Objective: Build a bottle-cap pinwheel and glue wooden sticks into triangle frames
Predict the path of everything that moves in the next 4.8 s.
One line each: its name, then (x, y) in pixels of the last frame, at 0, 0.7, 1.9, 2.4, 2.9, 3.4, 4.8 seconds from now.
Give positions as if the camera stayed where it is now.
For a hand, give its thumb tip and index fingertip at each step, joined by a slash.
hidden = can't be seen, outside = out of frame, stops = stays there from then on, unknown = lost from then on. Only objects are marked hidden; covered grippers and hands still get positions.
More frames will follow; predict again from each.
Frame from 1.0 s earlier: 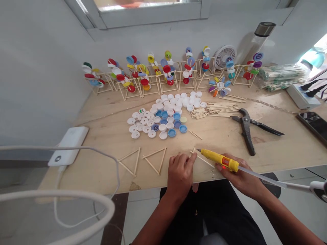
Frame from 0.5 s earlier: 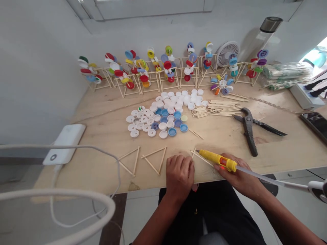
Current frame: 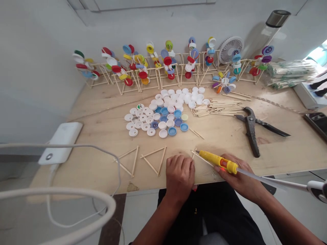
yellow hot glue gun: (220, 161) (220, 162) (267, 167) (271, 135) (264, 131) (260, 133) (260, 133)
right hand: (216, 166)/(222, 171) (216, 166)/(222, 171) (250, 172)/(248, 155) (270, 139)/(270, 133) (267, 137)/(262, 130) (233, 158)/(231, 155) (209, 158)/(210, 162)

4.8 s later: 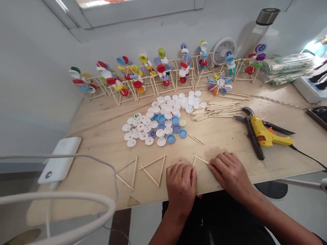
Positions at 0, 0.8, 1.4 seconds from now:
thin wooden stick: (205, 161) (206, 162) (218, 153)
left hand: (192, 169)/(194, 174) (193, 168)/(194, 174) (189, 176)/(191, 181)
right hand: (211, 164)/(212, 168) (213, 164)/(213, 168) (222, 158)/(222, 159)

